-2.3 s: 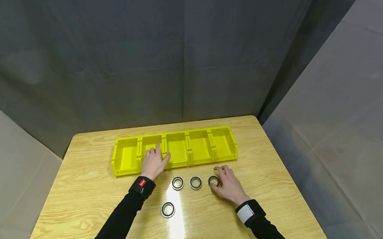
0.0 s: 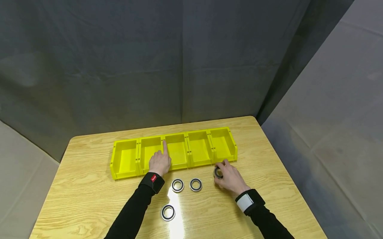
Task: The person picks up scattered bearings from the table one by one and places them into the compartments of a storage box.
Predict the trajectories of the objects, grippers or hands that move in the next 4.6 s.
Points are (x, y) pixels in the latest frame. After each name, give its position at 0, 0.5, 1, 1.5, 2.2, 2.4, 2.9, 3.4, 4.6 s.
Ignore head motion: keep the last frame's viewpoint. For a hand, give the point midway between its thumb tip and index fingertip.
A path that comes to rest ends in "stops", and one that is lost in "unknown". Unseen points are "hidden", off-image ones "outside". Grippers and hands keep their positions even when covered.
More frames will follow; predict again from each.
black and silver ring bearing: (218, 173) (224, 160) (224, 152) (221, 147) stops
right hand: (216, 172) (221, 159) (222, 151) (220, 145) (218, 146) (218, 146) (218, 149) (218, 149) (221, 147)

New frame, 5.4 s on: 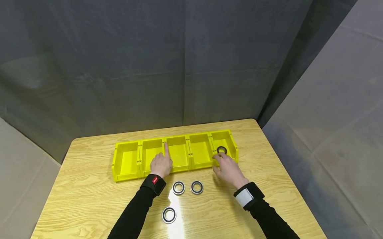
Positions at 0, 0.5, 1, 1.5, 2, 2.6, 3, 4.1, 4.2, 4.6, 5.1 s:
black and silver ring bearing: (197, 187) (197, 187) (197, 187) (197, 188) (196, 188) (195, 189) (195, 189) (197, 181) (197, 179) (200, 172) (201, 162)
right hand: (214, 162) (205, 176) (199, 185) (198, 188) (196, 188) (194, 189) (195, 189) (197, 181) (197, 179) (199, 171) (199, 161)

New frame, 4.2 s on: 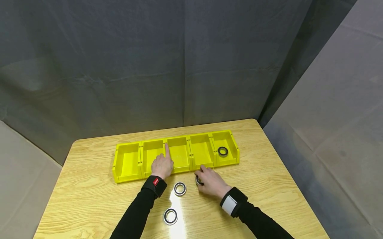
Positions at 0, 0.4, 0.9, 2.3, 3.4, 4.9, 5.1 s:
black and silver ring bearing: (199, 180) (201, 172) (202, 162) (199, 155) stops
right hand: (199, 180) (200, 172) (201, 161) (199, 155) (198, 157) (199, 156) (198, 154)

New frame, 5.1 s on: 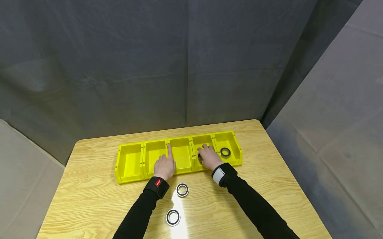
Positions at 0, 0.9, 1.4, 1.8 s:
right hand: (201, 154) (213, 141) stops

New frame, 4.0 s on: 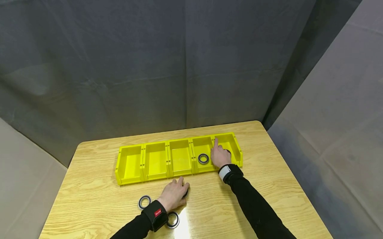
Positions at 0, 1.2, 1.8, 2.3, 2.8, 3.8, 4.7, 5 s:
black and silver ring bearing: (185, 193) (182, 174) (185, 159) (183, 154) (183, 158) stops
left hand: (187, 194) (185, 174) (186, 159) (184, 154) stops

